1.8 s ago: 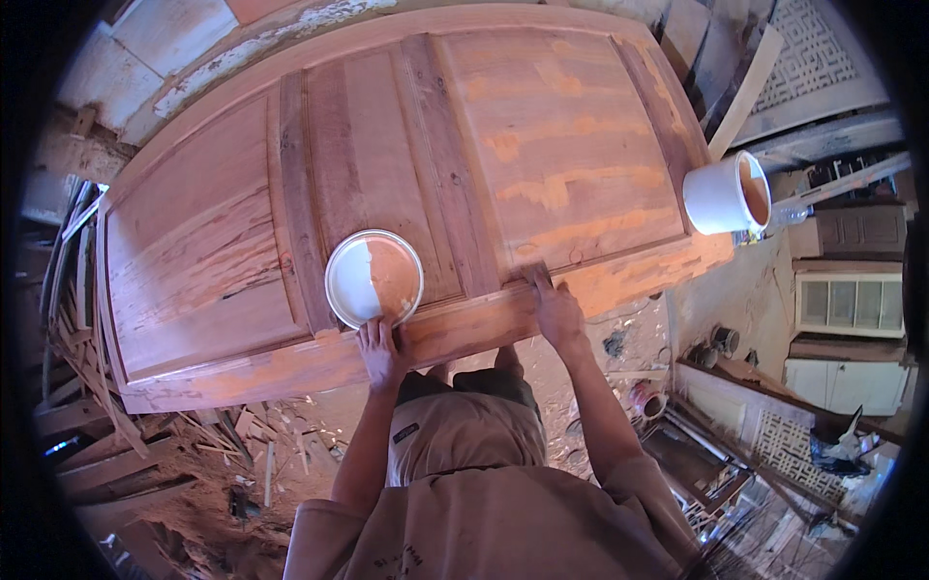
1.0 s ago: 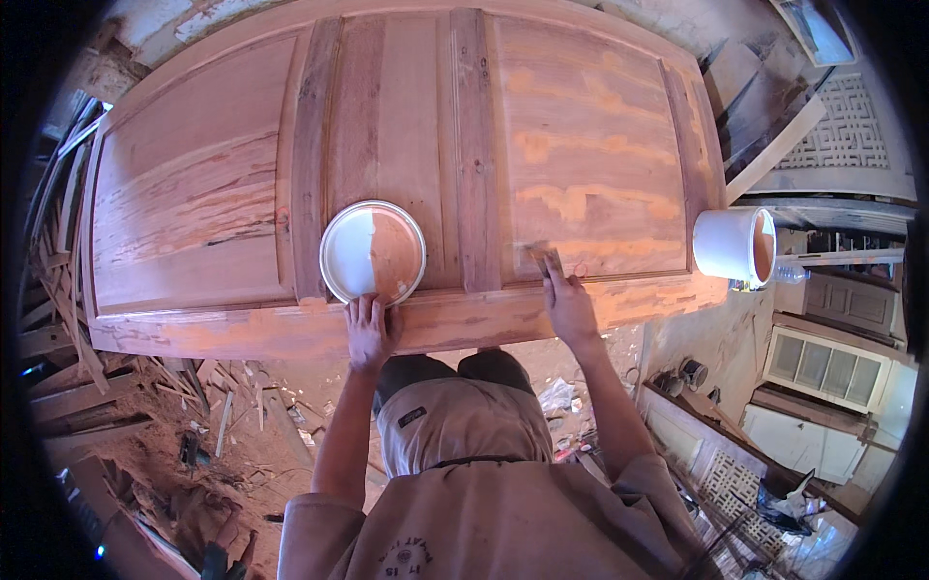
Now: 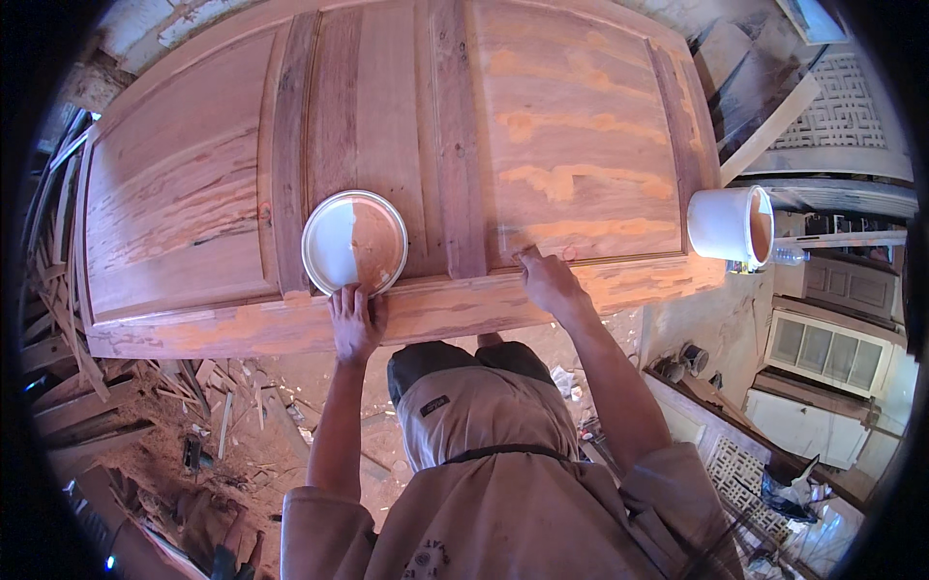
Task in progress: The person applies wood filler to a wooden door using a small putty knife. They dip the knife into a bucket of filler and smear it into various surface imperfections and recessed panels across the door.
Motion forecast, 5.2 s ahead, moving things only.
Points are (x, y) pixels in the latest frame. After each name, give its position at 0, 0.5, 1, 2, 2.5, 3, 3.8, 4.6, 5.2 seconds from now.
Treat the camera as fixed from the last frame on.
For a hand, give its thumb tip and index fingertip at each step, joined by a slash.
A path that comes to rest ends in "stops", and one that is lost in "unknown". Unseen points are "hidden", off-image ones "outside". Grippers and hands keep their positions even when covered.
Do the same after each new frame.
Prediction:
small putty knife: (525, 260) (542, 356) (505, 332) (566, 330) (522, 337) (694, 286) (758, 266) (736, 266) (735, 241)
white bucket of wood filler: (730, 225) (730, 225) (730, 225) (730, 225) (730, 225) (730, 225) (730, 225) (721, 226) (690, 216)
left hand: (376, 300)/(368, 288) (376, 302)/(364, 291) (366, 300)/(358, 288) (377, 298)/(368, 284) (374, 297)/(365, 286) (361, 298)/(348, 287) (571, 278)/(567, 263) (709, 236)/(700, 231) (663, 218)/(646, 214)
right hand: (524, 270)/(522, 254) (550, 337)/(543, 348) (502, 331)/(505, 325) (574, 333)/(578, 341) (524, 336)/(526, 331) (695, 296)/(691, 291) (753, 264)/(759, 260) (733, 259)/(734, 254) (719, 254)/(727, 239)

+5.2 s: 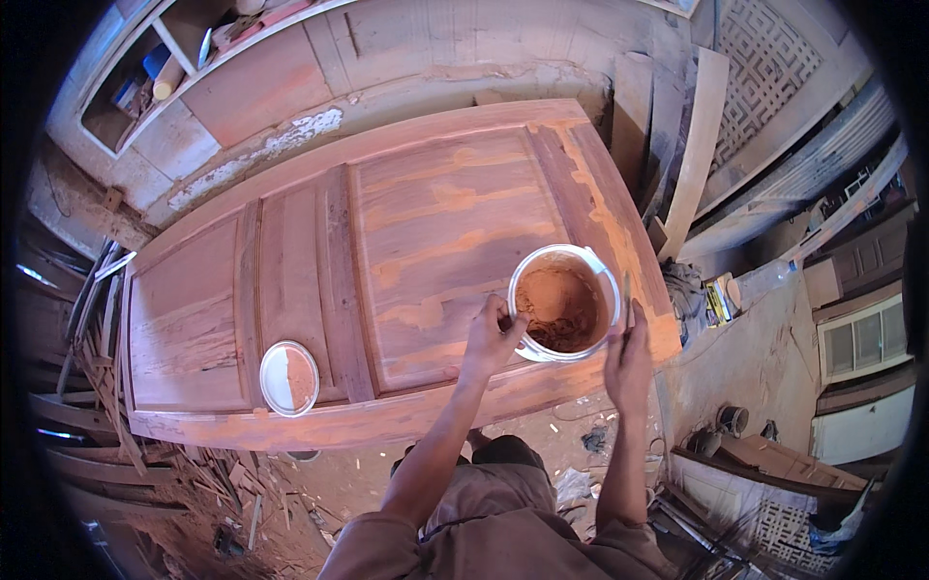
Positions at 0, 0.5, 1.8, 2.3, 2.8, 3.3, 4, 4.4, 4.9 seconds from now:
small putty knife: (629, 309) (569, 281) (572, 277) (587, 293) (605, 297) (604, 318) (591, 331) (596, 333) (601, 331)
left hand: (526, 316)/(509, 318) (407, 444)/(400, 436) (355, 470)/(360, 470) (346, 473)/(351, 471) (334, 466)/(340, 465) (320, 463)/(327, 463) (304, 445)/(312, 445) (291, 445)/(299, 444) (276, 437)/(282, 435)
right hand: (606, 332)/(620, 310) (574, 286)/(576, 286) (579, 282)/(581, 287) (597, 299)/(597, 300) (618, 311)/(618, 309) (613, 329)/(618, 331) (604, 352)/(607, 342) stops

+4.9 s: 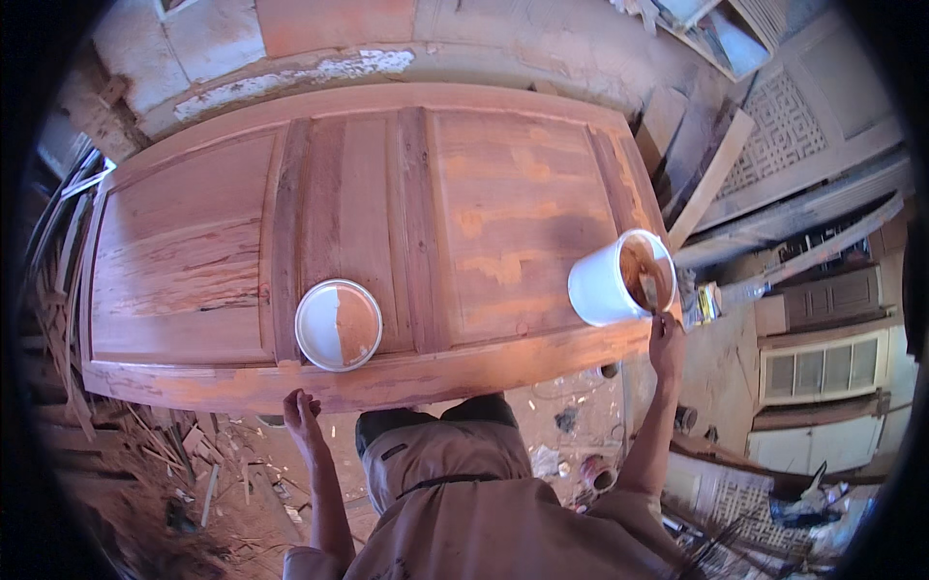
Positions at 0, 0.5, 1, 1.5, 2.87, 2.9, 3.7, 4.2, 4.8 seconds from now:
small putty knife: (655, 303) (659, 295) (681, 292) (478, 235) (451, 271) (449, 262) (449, 254) (451, 271) (441, 255)
left hand: (298, 395)/(302, 393) (333, 405)/(334, 400) (328, 388)/(330, 389) (323, 356)/(292, 361) (326, 354)/(297, 358) stops
right hand: (657, 316)/(660, 308) (656, 310)/(663, 304) (680, 284)/(683, 263) (489, 248)/(474, 226) (461, 277)/(445, 268) (460, 271)/(442, 260) (435, 247)/(432, 238) (458, 282)/(440, 263) (447, 257)/(432, 242)

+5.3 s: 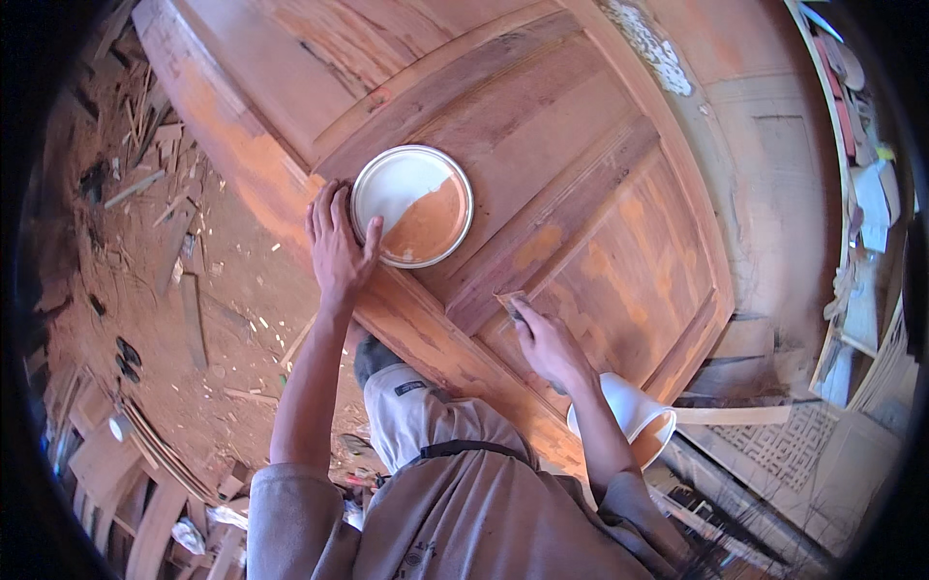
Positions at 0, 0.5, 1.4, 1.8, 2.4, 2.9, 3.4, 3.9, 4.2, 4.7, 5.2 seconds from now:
small putty knife: (520, 315) (508, 314) (517, 296) (533, 292) (549, 273) (575, 257) (511, 319) (494, 336) (482, 333) (496, 324) (502, 311)
right hand: (523, 321)/(519, 297) (509, 337)/(499, 309) (516, 320)/(508, 293) (528, 312)/(522, 285) (550, 294)/(545, 269) (572, 269)/(574, 243) (507, 312)/(517, 288) (491, 353)/(497, 321) (484, 356)/(482, 324) (491, 350)/(486, 320) (503, 330)/(498, 301)

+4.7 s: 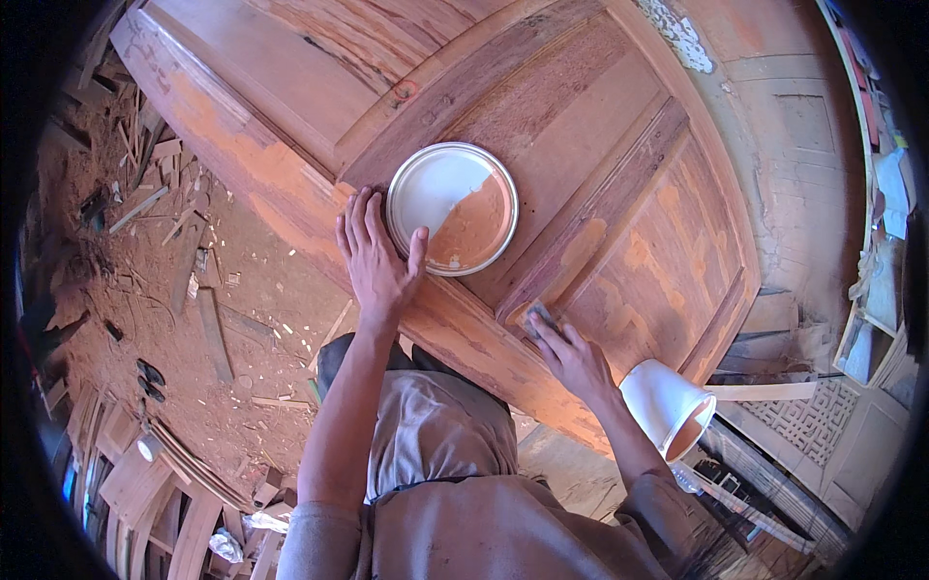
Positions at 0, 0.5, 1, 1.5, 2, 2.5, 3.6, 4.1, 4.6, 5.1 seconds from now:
small putty knife: (543, 322) (548, 309) (578, 316) (520, 348) (550, 327) (539, 308) (549, 315) (546, 350) (545, 305) (560, 314)
right hand: (539, 349)/(533, 319) (551, 328)/(544, 300) (574, 326)/(573, 298) (519, 341)/(524, 318) (548, 339)/(548, 305) (542, 328)/(537, 296) (544, 303)/(552, 278) (534, 363)/(533, 331) (547, 323)/(541, 293) (562, 334)/(557, 305)

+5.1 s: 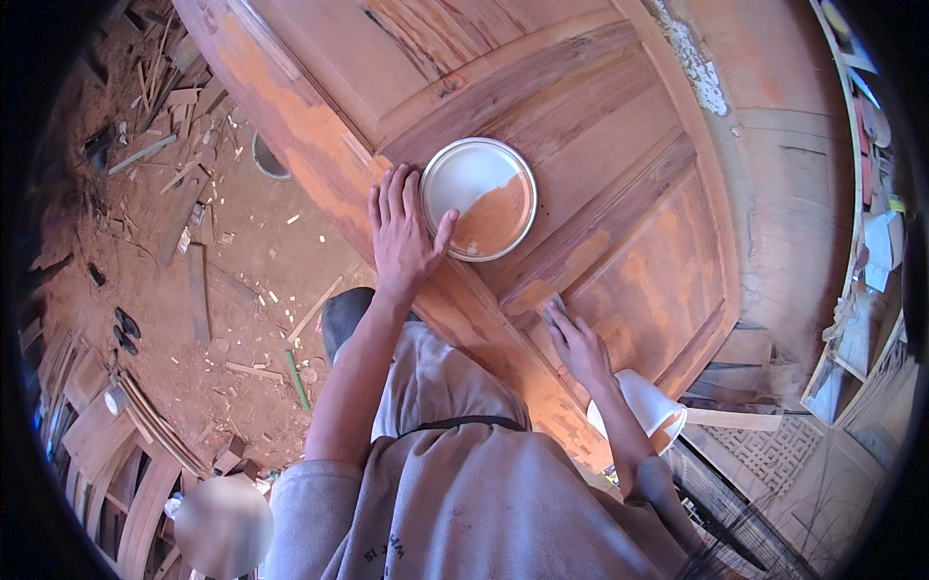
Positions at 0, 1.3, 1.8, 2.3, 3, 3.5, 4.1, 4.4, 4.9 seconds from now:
small putty knife: (556, 315) (543, 301) (563, 334) (527, 334) (547, 291) (535, 285) (537, 289) (575, 295) (602, 306)
right hand: (555, 333)/(554, 306) (542, 319)/(541, 289) (561, 332)/(561, 305) (524, 325)/(533, 303) (553, 290)/(558, 294) (537, 285)/(544, 278) (537, 290)/(542, 285) (578, 296)/(578, 302) (604, 306)/(600, 289)

